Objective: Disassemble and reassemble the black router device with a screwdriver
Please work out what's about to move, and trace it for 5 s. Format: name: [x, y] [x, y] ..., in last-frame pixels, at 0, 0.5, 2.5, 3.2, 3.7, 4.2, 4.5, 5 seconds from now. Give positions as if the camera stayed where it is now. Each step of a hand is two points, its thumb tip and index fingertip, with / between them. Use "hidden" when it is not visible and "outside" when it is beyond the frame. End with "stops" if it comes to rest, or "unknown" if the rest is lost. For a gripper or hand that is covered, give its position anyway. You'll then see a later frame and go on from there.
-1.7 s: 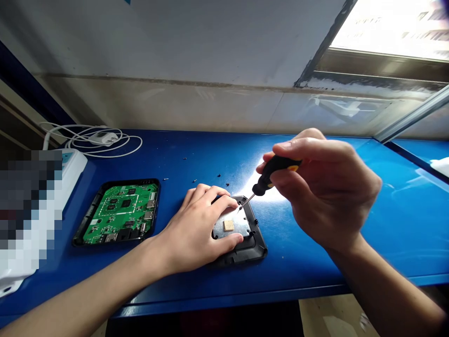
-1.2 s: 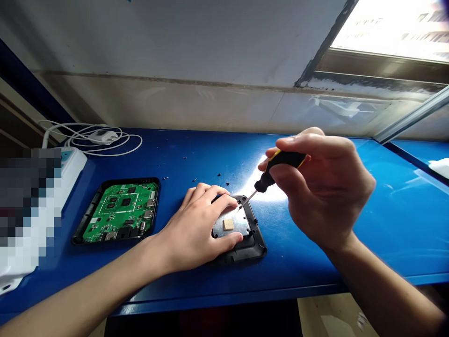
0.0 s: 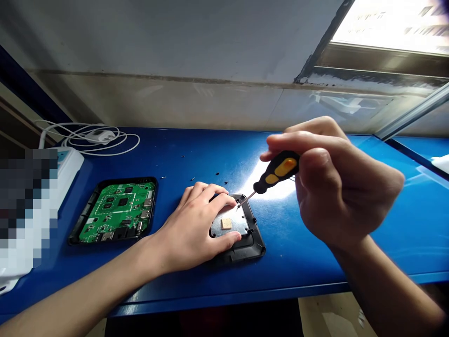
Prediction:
black and yellow screwdriver: [269, 178] [270, 174] [277, 156] [276, 152] [275, 149] [268, 163] [262, 165] [259, 167]
small black screw: [226, 182] [226, 182] [226, 182] [221, 180] [218, 178] [240, 210] [236, 214] [234, 215]
left hand: [236, 233]/[236, 209] [236, 232]/[236, 210] [240, 237]/[236, 208] [239, 243]/[231, 203] [237, 238]/[229, 207] [225, 221]/[226, 198] [225, 225]/[230, 205] [227, 227]/[233, 213]
right hand: [290, 160]/[270, 138] [274, 161]/[273, 135] [272, 147]/[298, 89] unknown

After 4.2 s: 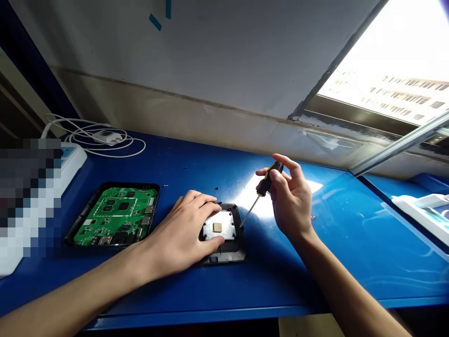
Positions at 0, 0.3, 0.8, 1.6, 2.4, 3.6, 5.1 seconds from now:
left hand: [221, 235]/[224, 213] [221, 239]/[228, 220] [223, 242]/[229, 228] [222, 242]/[228, 231] [223, 243]/[228, 233] [224, 246]/[236, 240] [217, 239]/[237, 239]
right hand: [272, 168]/[273, 158] [264, 171]/[266, 161] [262, 171]/[264, 161] [264, 170]/[265, 160] [267, 171]/[268, 161] [269, 170]/[271, 159] [269, 172]/[273, 160]

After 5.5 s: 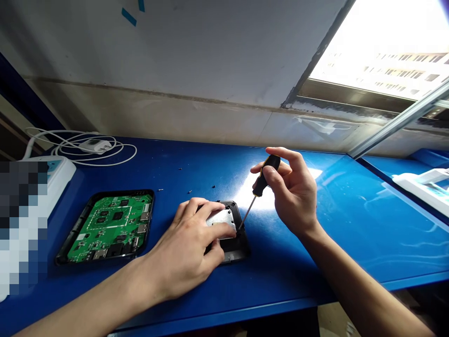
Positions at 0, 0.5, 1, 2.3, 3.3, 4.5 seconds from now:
black and yellow screwdriver: [260, 184] [262, 186] [254, 202] [259, 203] [263, 208] [264, 199]
small black screw: [239, 229] [238, 230] [230, 232] [221, 232] [222, 229] [228, 231]
left hand: [216, 238]/[237, 237] [219, 237]/[236, 239] [216, 234]/[229, 227] [220, 235]/[224, 218] stops
right hand: [263, 167]/[267, 154] [265, 170]/[272, 153] [252, 204]/[263, 167] [273, 195]/[287, 168] [282, 209]/[291, 177] [288, 187]/[281, 165]

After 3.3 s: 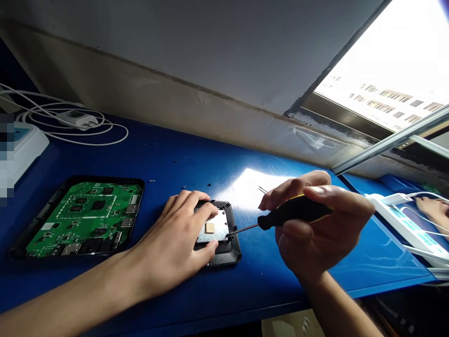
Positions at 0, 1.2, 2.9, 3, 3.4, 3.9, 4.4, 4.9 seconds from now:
black and yellow screwdriver: [275, 218] [273, 208] [275, 225] [271, 220] [270, 217] [270, 215] [269, 208] [272, 212]
left hand: [211, 236]/[218, 219] [210, 235]/[217, 219] [212, 238]/[229, 237] [212, 237]/[229, 236] [210, 238]/[227, 238] stops
right hand: [296, 221]/[314, 189] [299, 198]/[297, 174] [280, 234]/[311, 197] [300, 223]/[307, 183] [291, 216]/[310, 183] [296, 219]/[310, 183] [297, 205]/[308, 171] [301, 204]/[311, 169]

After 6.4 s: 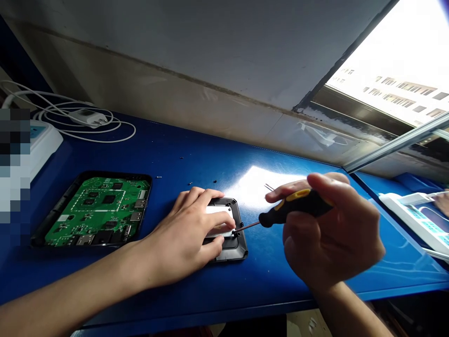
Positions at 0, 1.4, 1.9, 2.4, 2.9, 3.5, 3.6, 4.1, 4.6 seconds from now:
black and yellow screwdriver: [275, 215] [276, 207] [274, 208] [274, 209] [277, 210] [291, 215] [294, 213] [284, 157] [257, 166]
small black screw: [234, 232] [234, 234] [233, 232] [234, 234] [242, 237] hidden hidden hidden hidden
small black screw: [215, 182] [215, 182] [215, 182] [215, 182] [215, 182] [215, 182] [215, 182] [215, 182] [224, 180]
left hand: [218, 234]/[232, 232] [217, 234]/[231, 234] [218, 234]/[231, 234] [217, 234]/[231, 234] [217, 235]/[231, 234] [200, 257]/[207, 197] [196, 249]/[208, 198] [212, 244]/[221, 197] [218, 261]/[215, 202]
right hand: [289, 213]/[316, 178] [314, 200]/[312, 169] [298, 197]/[307, 170] [288, 201]/[307, 174] [278, 201]/[302, 173] [280, 196]/[296, 174] [281, 192]/[294, 171] [291, 148]/[298, 130] [268, 153]/[273, 150]

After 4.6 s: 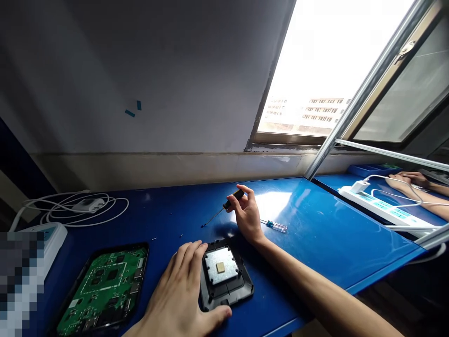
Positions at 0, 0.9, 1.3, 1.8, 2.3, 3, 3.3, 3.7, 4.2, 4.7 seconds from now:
black and yellow screwdriver: [228, 204] [227, 214] [225, 217] [225, 218] [225, 218] [226, 218] [226, 219] [225, 219] [225, 218] [229, 217]
small black screw: [203, 226] [205, 247] [205, 258] stops
left hand: [219, 304]/[205, 246] [215, 292]/[202, 244] [212, 285]/[200, 245] [210, 283]/[201, 245] [210, 281]/[202, 244] [208, 280]/[201, 256] [207, 275]/[203, 259] [208, 276]/[206, 262] stops
right hand: [230, 194]/[236, 187] [230, 200]/[232, 194] [226, 204]/[227, 197] [225, 205]/[226, 197] [225, 205]/[226, 198] [226, 204]/[228, 196] [226, 204]/[227, 197] [225, 205]/[226, 197] [225, 205]/[227, 197] [230, 202]/[233, 193]

